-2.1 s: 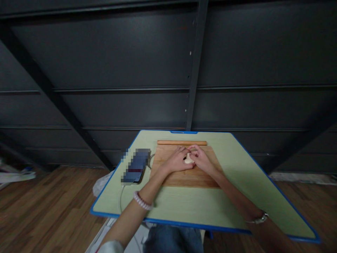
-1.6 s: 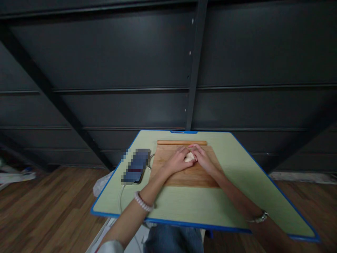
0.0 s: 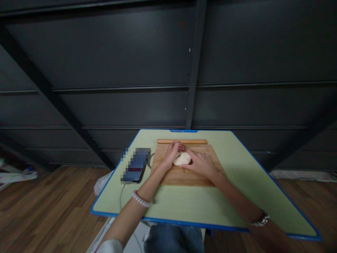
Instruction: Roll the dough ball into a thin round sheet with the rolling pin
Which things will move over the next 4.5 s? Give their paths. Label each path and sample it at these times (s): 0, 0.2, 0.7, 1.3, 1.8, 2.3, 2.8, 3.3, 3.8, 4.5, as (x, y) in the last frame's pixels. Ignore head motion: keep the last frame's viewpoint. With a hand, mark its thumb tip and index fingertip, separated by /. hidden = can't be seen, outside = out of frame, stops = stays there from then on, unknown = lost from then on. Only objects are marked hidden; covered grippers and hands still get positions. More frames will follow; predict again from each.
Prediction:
pale dough ball: (183, 159) (183, 158) (190, 150) (187, 147) (186, 151) (184, 155) (181, 155) (176, 160) (182, 163) (189, 163)
left hand: (179, 144)/(182, 145) (178, 143)/(182, 145) (184, 142)/(187, 147) (186, 143)/(186, 144) (186, 144)/(186, 150) (184, 144)/(184, 152) (174, 135)/(180, 143) (175, 139)/(174, 148) unknown
right hand: (182, 166)/(184, 153) (181, 162)/(185, 153) (194, 145)/(192, 154) (190, 148)/(187, 151) (183, 156)/(189, 157) (186, 159)/(191, 161) (179, 165)/(186, 160) (175, 174)/(180, 153) (170, 178)/(178, 146) (179, 161)/(180, 156)

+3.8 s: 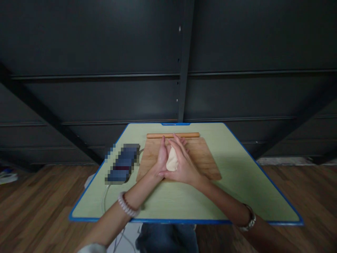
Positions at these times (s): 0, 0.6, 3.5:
pale dough ball: (172, 160) (179, 158) (184, 143)
right hand: (159, 176)/(167, 141) (169, 157)/(171, 151) (193, 136)/(186, 136)

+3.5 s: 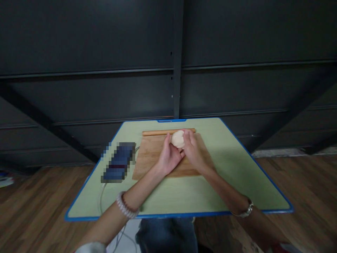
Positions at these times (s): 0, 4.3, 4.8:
pale dough ball: (179, 139) (169, 155) (184, 153)
left hand: (169, 133)/(182, 134) (156, 161)/(155, 144) (174, 137)/(187, 140)
right hand: (187, 132)/(181, 132) (159, 167)/(155, 153) (194, 130)/(189, 150)

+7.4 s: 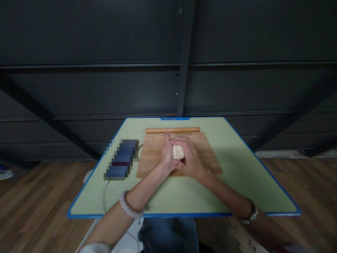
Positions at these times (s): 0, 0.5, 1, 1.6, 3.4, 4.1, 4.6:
pale dough ball: (178, 152) (185, 151) (190, 147) (191, 148) (186, 151) (188, 165) (185, 158)
right hand: (172, 163)/(171, 145) (175, 148)/(174, 148) (199, 127)/(195, 125) (185, 134)/(185, 140) (190, 138)/(182, 141) (179, 150)/(179, 163) (191, 132)/(186, 147)

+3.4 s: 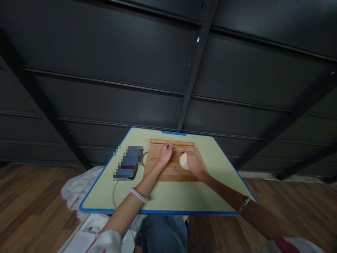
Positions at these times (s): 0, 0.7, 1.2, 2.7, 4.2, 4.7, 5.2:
pale dough ball: (184, 161) (186, 172) (184, 167) (189, 169) (181, 163) (175, 167) (178, 161)
right hand: (189, 150)/(181, 152) (180, 159)/(178, 170) (190, 146)/(184, 158) (182, 156)/(180, 163) (176, 159)/(177, 159) (166, 165)/(171, 171) (180, 145)/(175, 153)

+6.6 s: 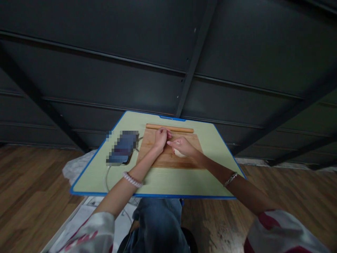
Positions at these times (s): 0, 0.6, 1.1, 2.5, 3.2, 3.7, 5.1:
pale dough ball: (179, 152) (182, 148) (182, 153) (180, 153) (175, 158) (186, 144) (182, 149)
right hand: (168, 142)/(173, 150) (189, 140)/(181, 141) (177, 147)/(175, 148) (182, 144)/(182, 147) (161, 152)/(169, 159) (187, 133)/(183, 139) (173, 136)/(177, 145)

